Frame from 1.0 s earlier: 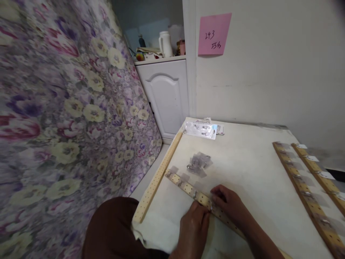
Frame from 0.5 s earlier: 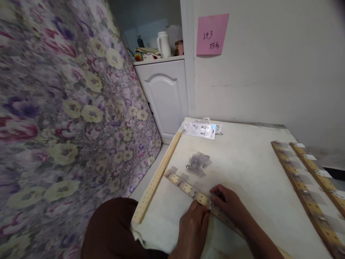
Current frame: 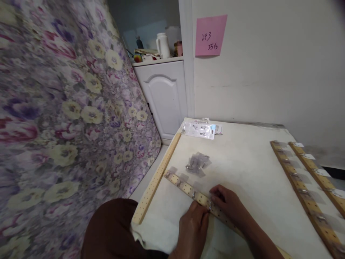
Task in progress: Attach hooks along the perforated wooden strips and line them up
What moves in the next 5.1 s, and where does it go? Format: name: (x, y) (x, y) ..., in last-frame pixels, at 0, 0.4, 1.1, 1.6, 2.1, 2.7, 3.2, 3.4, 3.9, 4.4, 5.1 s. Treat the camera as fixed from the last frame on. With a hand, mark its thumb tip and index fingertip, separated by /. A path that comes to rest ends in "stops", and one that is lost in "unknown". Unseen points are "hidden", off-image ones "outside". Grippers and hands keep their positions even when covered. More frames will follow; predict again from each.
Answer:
clear adhesive hook: hidden hidden hidden hidden hidden hidden hidden (202, 170) (201, 169) (205, 167) (223, 214)
left hand: (206, 214)/(211, 217) (207, 214)/(212, 217) (207, 214)/(212, 216) (207, 214)/(213, 216) (207, 214)/(213, 216) (201, 211)/(205, 218) (202, 213)/(204, 219) (201, 213)/(204, 217) (201, 214)/(204, 215) (201, 212)/(203, 215) (220, 216)/(220, 224)
right hand: (213, 198)/(211, 195) (214, 199)/(211, 195) (214, 198)/(212, 195) (213, 203)/(211, 195) (213, 205)/(209, 192) (223, 200)/(220, 191) (213, 184)/(213, 185) (201, 177)/(204, 176) (202, 171)/(204, 170) (208, 168)/(209, 172) (227, 221)/(228, 227)

